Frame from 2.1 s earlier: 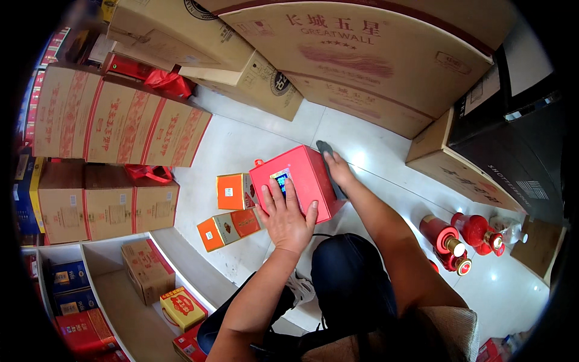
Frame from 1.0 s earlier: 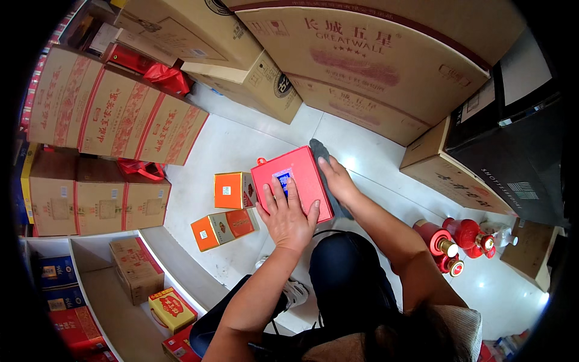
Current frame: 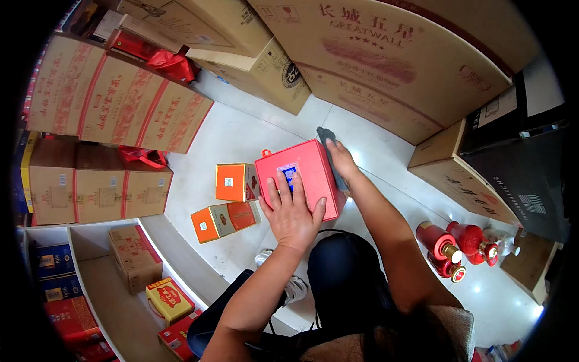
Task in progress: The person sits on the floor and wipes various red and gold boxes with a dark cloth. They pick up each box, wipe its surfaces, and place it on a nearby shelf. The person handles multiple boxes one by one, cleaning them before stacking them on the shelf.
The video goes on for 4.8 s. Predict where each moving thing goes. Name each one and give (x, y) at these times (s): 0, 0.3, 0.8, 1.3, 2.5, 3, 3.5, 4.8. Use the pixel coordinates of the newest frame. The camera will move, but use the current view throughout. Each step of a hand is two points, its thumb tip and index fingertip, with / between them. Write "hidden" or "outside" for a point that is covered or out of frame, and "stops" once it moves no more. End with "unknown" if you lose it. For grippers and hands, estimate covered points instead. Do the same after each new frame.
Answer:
dark grey cloth: (332, 158) (344, 174) (341, 170) (330, 154) (344, 190) (342, 196) (343, 177) (334, 169)
right hand: (327, 140)/(325, 142) (340, 163)/(339, 168) (335, 145)/(329, 147) (307, 135)/(312, 126) (335, 166)/(329, 161) (337, 182)/(334, 180) (335, 157)/(332, 159) (330, 152)/(323, 149)

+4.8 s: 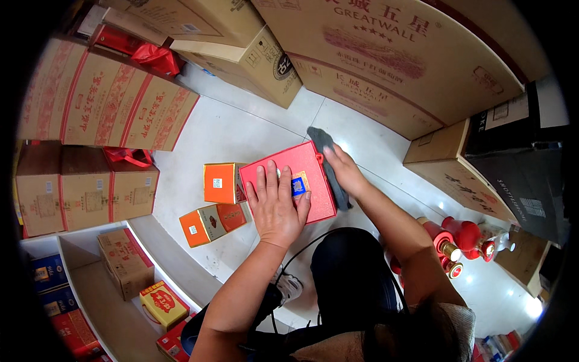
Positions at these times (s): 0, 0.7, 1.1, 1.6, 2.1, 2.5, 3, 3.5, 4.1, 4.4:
dark grey cloth: (328, 167) (341, 201) (323, 146) (358, 178) (341, 198) (343, 195) (329, 163) (338, 160) stops
left hand: (303, 193)/(284, 168) (303, 193)/(282, 167) (294, 197)/(267, 174) (263, 189)/(250, 178) (312, 190)/(293, 164) (313, 192)/(295, 167) unknown
right hand: (325, 148)/(316, 145) (336, 179)/(331, 185) (307, 121)/(302, 123) (338, 150)/(334, 158) (335, 183)/(325, 170) (337, 179)/(333, 180) (322, 139)/(314, 140) (333, 142)/(330, 144) (324, 140)/(320, 146) (324, 132)/(317, 136)

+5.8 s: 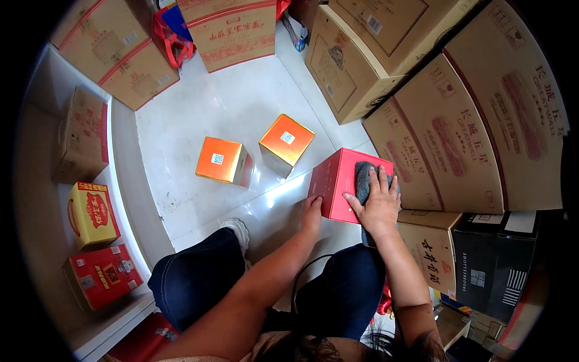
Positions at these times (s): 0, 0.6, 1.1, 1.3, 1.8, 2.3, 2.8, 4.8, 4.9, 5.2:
large red gift box: (348, 186) (362, 199) (358, 209) (359, 226) (388, 245) (403, 266) hidden hidden hidden hidden
dark grey cloth: (366, 188) (397, 198) (406, 213) (410, 224) (455, 248) (505, 264) hidden hidden hidden hidden
left hand: (316, 197)/(317, 196) (321, 191)/(318, 196) (319, 189)/(314, 201) (318, 202)/(313, 211) (333, 219)/(330, 226) (291, 231)/(293, 234) (62, 84)/(120, 129) unknown
right hand: (347, 196)/(374, 170) (387, 200)/(405, 181) (394, 205)/(413, 195) (398, 220)/(418, 207) (441, 249)/(460, 228) (500, 278)/(499, 239) unknown

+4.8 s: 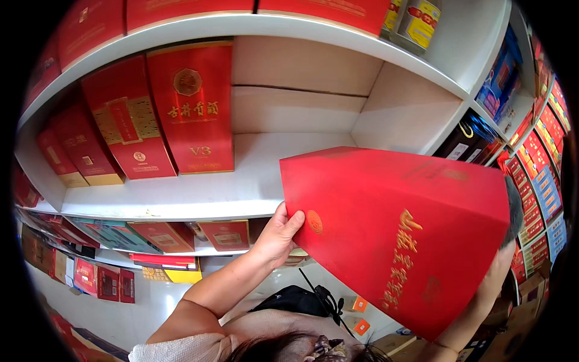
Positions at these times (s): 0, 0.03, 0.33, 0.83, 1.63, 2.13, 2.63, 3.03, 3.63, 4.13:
large red gift box: (398, 231) (392, 227) (352, 195) (338, 161) (318, 134) (321, 126) (308, 114) (290, 105) stops
dark grey cloth: (513, 208) (510, 201) (460, 140) (423, 93) (449, 148) (355, 187) (346, 156) (327, 150) (321, 165) (318, 163)
left hand: (300, 211)/(305, 199) (296, 209)/(302, 197) (272, 205)/(290, 199) (277, 209)/(300, 206) (282, 204)/(300, 201) (307, 207)/(318, 214) (260, 180)/(246, 164) (256, 178)/(242, 161) stops
right hand: (489, 251)/(499, 209) (489, 243)/(498, 198) (450, 142)/(450, 115) (402, 73)/(403, 69) (420, 144)/(449, 120) (328, 184)/(363, 151) (327, 148)/(334, 127) (313, 135)/(321, 120) (304, 161)/(311, 142) (303, 156)/(307, 142)

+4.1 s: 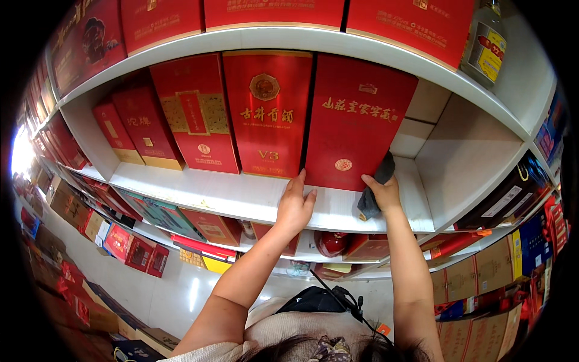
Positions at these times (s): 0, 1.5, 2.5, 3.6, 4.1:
large red gift box: (356, 124) (349, 123) (372, 148) hidden hidden
dark grey cloth: (377, 186) (372, 184) (378, 302) outside (350, 354)
left hand: (312, 191)/(301, 171) (313, 193)/(299, 169) (341, 229)/(352, 217) (392, 337)/(396, 336) (360, 336)/(362, 335)
right hand: (364, 176)/(370, 163) (360, 174)/(369, 162) (379, 292)/(391, 289) (371, 359)/(374, 361) (356, 350)/(356, 353)

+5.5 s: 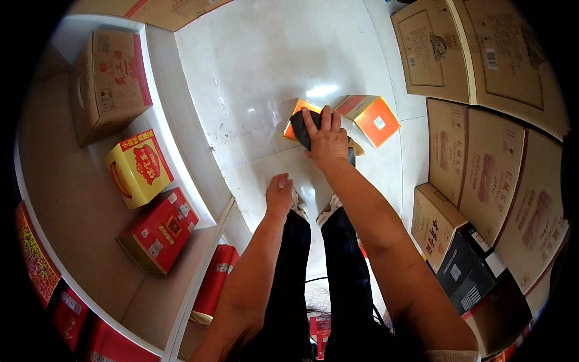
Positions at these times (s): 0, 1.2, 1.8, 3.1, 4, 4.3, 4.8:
dark grey cloth: (308, 129) (344, 162) (321, 181) (314, 170) (314, 165) (321, 172) (321, 177)
orange and gold box: (305, 123) (323, 147) (319, 165) (311, 177) (314, 174) (324, 174) (321, 163)
left hand: (290, 181)/(287, 174) (298, 171)/(295, 171) (303, 154)/(307, 152) (296, 163)/(299, 156) (295, 155)/(304, 153) (296, 157)/(307, 155) (296, 157)/(309, 154)
right hand: (309, 153)/(307, 109) (335, 173)/(351, 133) (326, 196)/(319, 167) (313, 181)/(317, 160) (311, 175)/(317, 155) (302, 178)/(312, 157) (313, 194)/(306, 177)

